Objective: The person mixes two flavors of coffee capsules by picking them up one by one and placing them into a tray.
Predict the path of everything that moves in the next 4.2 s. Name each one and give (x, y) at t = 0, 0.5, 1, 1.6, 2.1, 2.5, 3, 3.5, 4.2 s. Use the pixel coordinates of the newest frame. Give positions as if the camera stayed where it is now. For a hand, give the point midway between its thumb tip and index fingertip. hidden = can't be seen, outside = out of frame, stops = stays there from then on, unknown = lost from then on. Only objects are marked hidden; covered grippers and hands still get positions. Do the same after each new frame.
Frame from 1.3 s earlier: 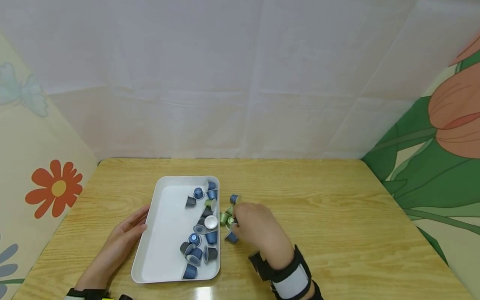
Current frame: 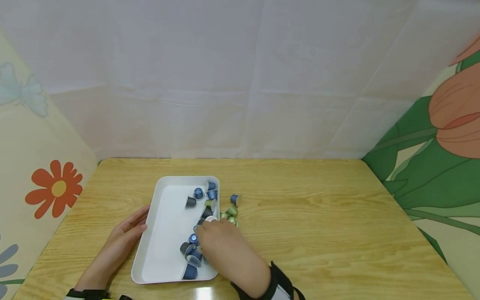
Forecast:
blue coffee capsule: (199, 249) hidden hidden hidden hidden (199, 259) stops
right hand: (210, 245) (207, 254) (206, 256) (205, 255) (208, 252) (215, 242) (236, 232) (240, 236) (240, 234)

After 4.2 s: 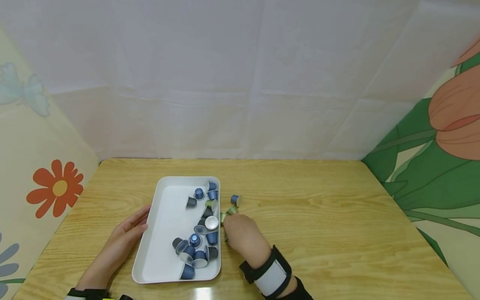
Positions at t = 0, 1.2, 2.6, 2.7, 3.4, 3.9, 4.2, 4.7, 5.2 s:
blue coffee capsule: (227, 239) (228, 229) (199, 236) (198, 237) (194, 246) (196, 242) (201, 240) stops
right hand: (241, 234) (242, 229) (209, 237) (208, 238) (205, 240) (205, 240) (213, 232) (230, 219) (239, 224)

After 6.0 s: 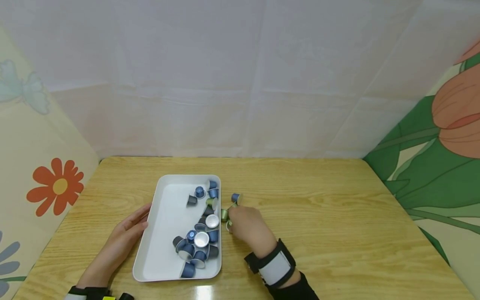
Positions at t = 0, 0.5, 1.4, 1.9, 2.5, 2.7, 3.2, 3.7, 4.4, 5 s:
green coffee capsule: (229, 224) (230, 224) (232, 215) (223, 212) (209, 220) (205, 223) (200, 227) stops
right hand: (241, 227) (244, 224) (246, 218) (234, 213) (218, 222) (215, 226) (212, 226) (213, 224) (225, 211) (236, 203)

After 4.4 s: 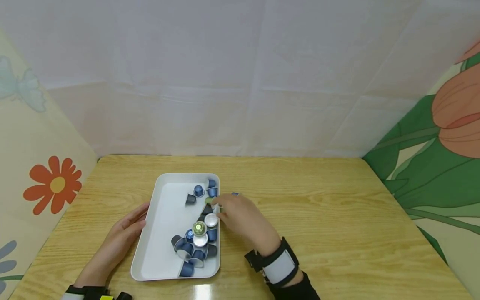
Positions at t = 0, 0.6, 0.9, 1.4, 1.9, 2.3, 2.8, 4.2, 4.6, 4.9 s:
blue coffee capsule: (235, 193) (235, 193) (235, 193) (234, 198) (234, 199) (236, 201) (238, 202) (211, 202) (202, 211) (201, 214)
right hand: (224, 211) (235, 202) (239, 201) (243, 201) (243, 202) (244, 205) (246, 205) (220, 204) (210, 212) (210, 214)

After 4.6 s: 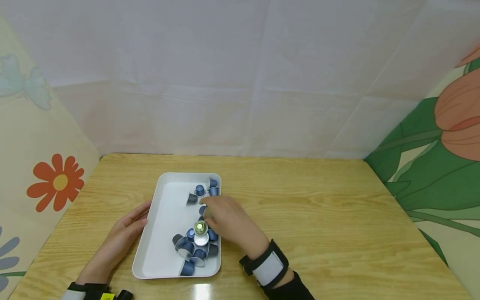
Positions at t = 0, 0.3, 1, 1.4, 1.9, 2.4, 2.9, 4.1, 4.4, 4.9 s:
green coffee capsule: (232, 207) (232, 207) (232, 207) (232, 207) (232, 207) (230, 208) (230, 209) (226, 206) (219, 213) (197, 236)
right hand: (211, 212) (211, 213) (225, 204) (230, 206) (234, 208) (236, 210) (238, 212) (234, 208) (227, 215) (208, 235)

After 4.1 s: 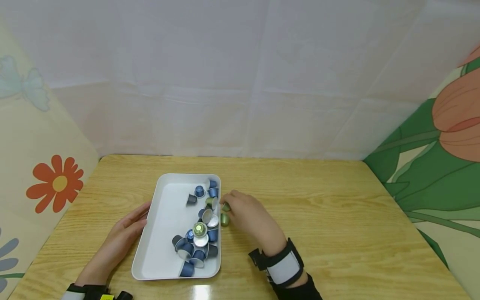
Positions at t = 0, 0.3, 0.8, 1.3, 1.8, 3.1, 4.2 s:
green coffee capsule: (226, 207) (218, 214) (196, 237) (188, 248) (184, 250) (190, 249) (190, 249)
right hand: (234, 209) (227, 215) (207, 235) (199, 245) (197, 245) (218, 221) (236, 216)

